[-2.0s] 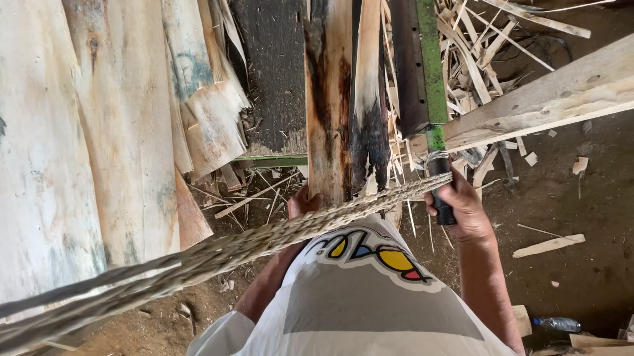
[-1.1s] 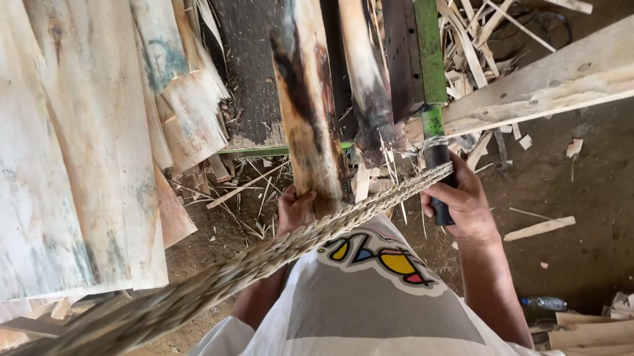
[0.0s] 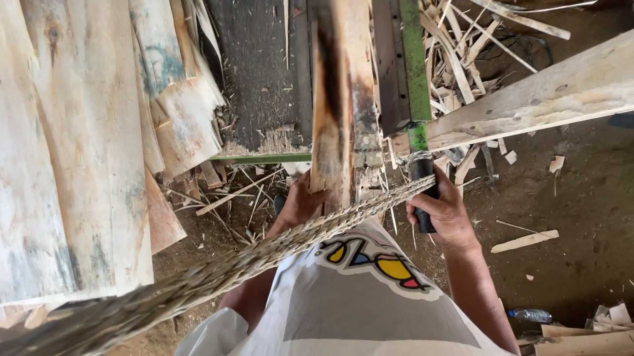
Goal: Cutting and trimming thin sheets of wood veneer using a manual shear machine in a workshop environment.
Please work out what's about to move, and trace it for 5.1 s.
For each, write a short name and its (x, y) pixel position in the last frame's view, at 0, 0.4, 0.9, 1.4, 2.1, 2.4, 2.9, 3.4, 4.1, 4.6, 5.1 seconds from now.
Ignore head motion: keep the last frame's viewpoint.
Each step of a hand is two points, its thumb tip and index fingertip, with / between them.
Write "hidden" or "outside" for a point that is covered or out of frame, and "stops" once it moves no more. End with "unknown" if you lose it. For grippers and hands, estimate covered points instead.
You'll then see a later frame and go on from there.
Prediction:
green shear blade lever with black handle: (416, 104) (412, 104) (403, 110) (376, 115) (391, 109) (396, 107) (383, 111) (368, 109) (373, 88) (376, 80) (381, 87)
long dark-stained veneer strips: (334, 104) (335, 100) (335, 98) (332, 97) (307, 80) (321, 89) (326, 89) (325, 95) (294, 77) (292, 64) (319, 89)
left hand: (331, 192)/(326, 173) (337, 178)/(329, 160) (336, 155)/(311, 140) (331, 155)/(311, 136) (323, 136)/(292, 114) (315, 148)/(305, 141) (316, 130)/(312, 127) (314, 134)/(310, 126) (322, 150)/(291, 124) (304, 124)/(298, 113) (310, 152)/(305, 139)
right hand: (409, 197)/(411, 168) (407, 196)/(407, 167) (397, 194)/(403, 171) (373, 197)/(380, 185) (386, 191)/(391, 175) (388, 193)/(395, 174) (378, 192)/(386, 171) (367, 193)/(373, 181) (372, 188)/(378, 175) (372, 189)/(378, 177) (378, 187)/(385, 171)

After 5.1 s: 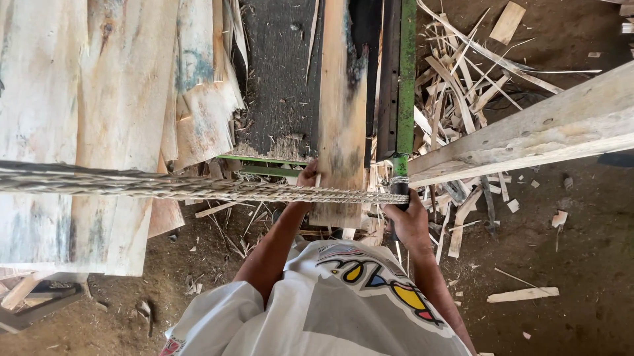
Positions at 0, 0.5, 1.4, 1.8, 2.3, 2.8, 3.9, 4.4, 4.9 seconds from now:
green shear blade lever with black handle: (403, 114) (403, 117) (402, 126) (409, 126) (405, 119) (404, 124) (388, 132) (389, 136) (390, 137)
long dark-stained veneer strips: (343, 109) (347, 111) (365, 122) (369, 128) (364, 124) (363, 125) (363, 135) stops
left hand: (323, 166)/(321, 153) (330, 174)/(327, 152) (344, 186)/(352, 175) (357, 191)/(350, 170) (346, 203)/(339, 180) (340, 206)/(336, 184) (355, 197)/(345, 178) (358, 193)/(352, 173) (359, 166)/(352, 150)
right hand: (386, 206)/(394, 193) (386, 204)/(399, 190) (394, 209)/(401, 196) (402, 214)/(405, 205) (410, 206)/(410, 195) (410, 206)/(410, 197) (393, 215)/(395, 205) (386, 219)/(395, 203) (389, 220)/(397, 201)

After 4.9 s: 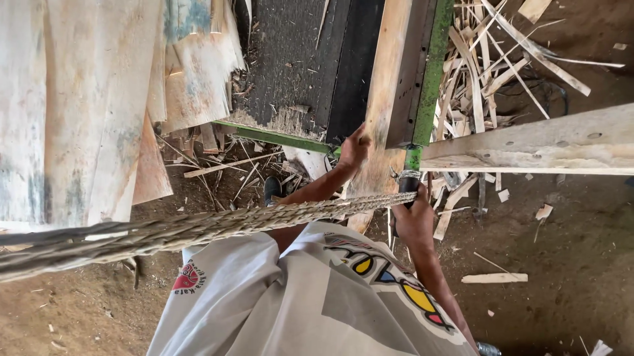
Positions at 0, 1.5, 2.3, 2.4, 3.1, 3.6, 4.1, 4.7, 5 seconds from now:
green shear blade lever with black handle: (423, 117) (416, 114) (470, 125) (470, 125) (470, 125) (473, 130) (472, 128) (482, 133) (497, 129)
long dark-stained veneer strips: (382, 109) (376, 102) (373, 105) (379, 105) (348, 74) (287, 82) (245, 81) (242, 42) (252, 44)
left hand: (369, 141)/(364, 123) (362, 119)/(356, 89) (368, 121)/(364, 118) (370, 133)/(368, 130) (341, 91)/(337, 76) (257, 118)/(251, 108) (248, 80)/(259, 78) (227, 27)/(211, 27) (226, 25)/(214, 27)
right hand: (396, 205)/(407, 185) (400, 196)/(410, 180) (409, 197)/(401, 181) (389, 194)/(387, 178) (346, 189)/(352, 171) (449, 206)/(434, 189) (418, 215)/(430, 199) (433, 210)/(435, 195) (448, 214)/(452, 191)

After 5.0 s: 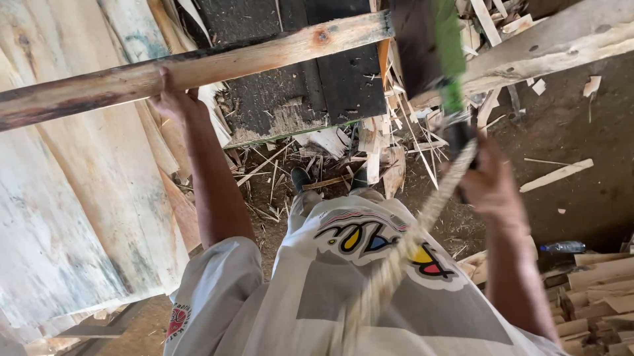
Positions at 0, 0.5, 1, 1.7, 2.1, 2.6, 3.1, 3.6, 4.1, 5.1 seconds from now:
green shear blade lever with black handle: (449, 74) (428, 65) (429, 57) (433, 70) stops
long dark-stained veneer strips: (193, 69) (157, 55) (223, 55) (252, 60) (277, 60) outside (343, 49) (330, 51) (331, 56) (324, 78)
left hand: (158, 65)/(151, 71) (123, 48)/(117, 49) (223, 63)/(205, 46) (251, 65)/(237, 41) (258, 63)/(261, 58) (282, 46)/outside (339, 99)/(335, 91) (345, 125)/(342, 124) (353, 138)/(352, 139) (350, 127)/(344, 131)
right hand: (453, 158)/(448, 132) (419, 158)/(423, 150) (425, 161)/(429, 146) (515, 126)/(527, 144) outside (394, 8)/(407, 7) (376, 52)/(368, 37) (392, 137)/(386, 134) (359, 135)/(360, 138) (363, 127)/(362, 133)

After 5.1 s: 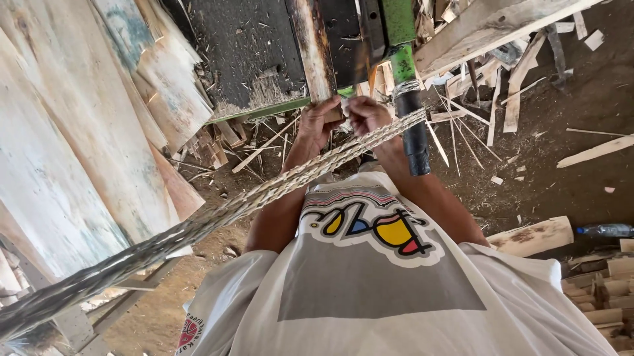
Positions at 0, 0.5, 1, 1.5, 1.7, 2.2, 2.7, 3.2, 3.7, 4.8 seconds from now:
green shear blade lever with black handle: (403, 64) (403, 64) (403, 64) (403, 64) (403, 64) (403, 64) (403, 64) (363, 52) (396, 51) (391, 51)
long dark-stained veneer strips: (313, 49) (265, 11) (230, 1) stops
short veneer offcut with dark end: hidden hidden hidden outside outside outside outside (263, 44) (272, 38) (277, 35)
left hand: (336, 101)/(335, 106) (281, 98)/(280, 98) (275, 130)/(250, 119) (287, 137)/(266, 124) (284, 125)/(269, 109) (336, 67)/(325, 27) outside (236, 69)/(239, 66) (272, 38)/(268, 31) (262, 54)/(260, 58)
right hand: (352, 101)/(352, 107) (386, 100)/(378, 96) (398, 77)/(394, 74) (397, 74)/(394, 71) (419, 63)/(416, 54) (432, 22)/(427, 3) (303, 30)/(290, 2) (359, 173)/(374, 101) (400, 152)/(408, 117) (395, 155)/(407, 117)

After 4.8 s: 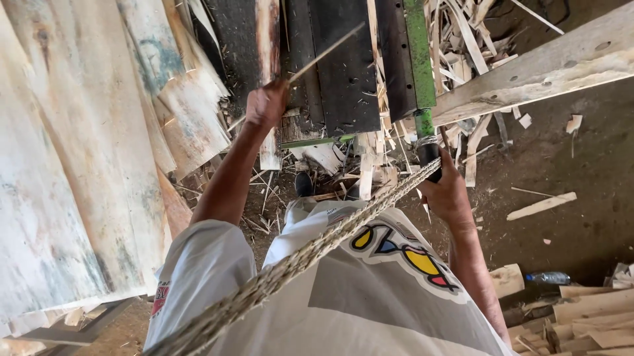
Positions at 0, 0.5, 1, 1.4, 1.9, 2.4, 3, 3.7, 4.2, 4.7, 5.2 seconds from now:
green shear blade lever with black handle: (423, 94) (422, 89) (396, 82) (376, 56) stops
short veneer offcut with dark end: (302, 72) (298, 69) (275, 70) stops
wide veneer offcut with knot and blackened end: hidden hidden hidden (349, 19) (349, 19) (349, 19) (344, 27) (368, 28) outside outside (253, 23)
left hand: (285, 87)/(281, 90) (290, 69)/(298, 67) (309, 89)/(295, 70) (317, 75)/(300, 61) (325, 75)/(305, 59) (327, 77)/(304, 60) (327, 81)/(302, 63) (325, 77)/(299, 57) (323, 85)/(300, 62) outside (222, 71)/(220, 70)
right hand: (423, 181)/(431, 149) (415, 171)/(409, 167) (397, 177)/(410, 145) (365, 125)/(366, 118) (352, 85)/(350, 84) (353, 83)/(352, 83) (350, 94)/(352, 95) (368, 85)/(370, 78) (416, 41)/(410, 31) outside (385, 73)/(393, 36)

